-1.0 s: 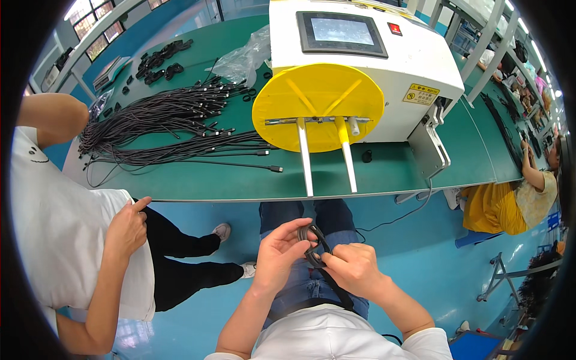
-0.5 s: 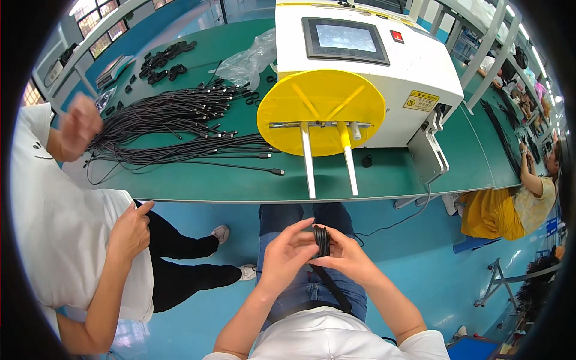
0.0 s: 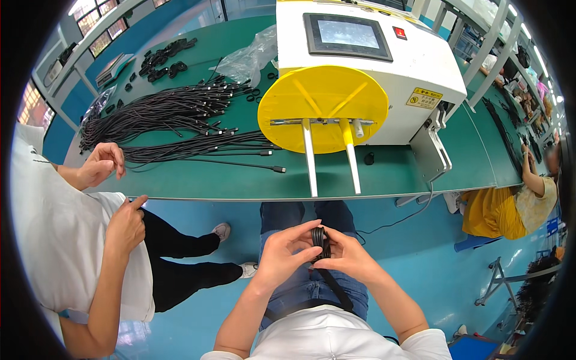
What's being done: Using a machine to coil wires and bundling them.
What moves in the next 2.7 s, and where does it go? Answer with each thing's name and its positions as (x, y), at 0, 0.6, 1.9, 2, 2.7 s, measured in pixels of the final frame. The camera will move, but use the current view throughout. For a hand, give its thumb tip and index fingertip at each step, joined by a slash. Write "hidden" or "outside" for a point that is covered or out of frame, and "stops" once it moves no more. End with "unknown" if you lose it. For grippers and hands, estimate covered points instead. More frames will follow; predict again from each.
coiled black cable: (320, 243) (324, 240) (274, 205) (257, 199) (66, 121)
left hand: (317, 251)/(317, 222) (320, 237)/(319, 219) (290, 228)/(293, 214) (283, 227)/(285, 213) (249, 156)/(253, 141)
right hand: (315, 265)/(312, 228) (325, 258)/(314, 232) (305, 239)/(304, 202) (303, 239)/(301, 201) (301, 208)/(292, 190)

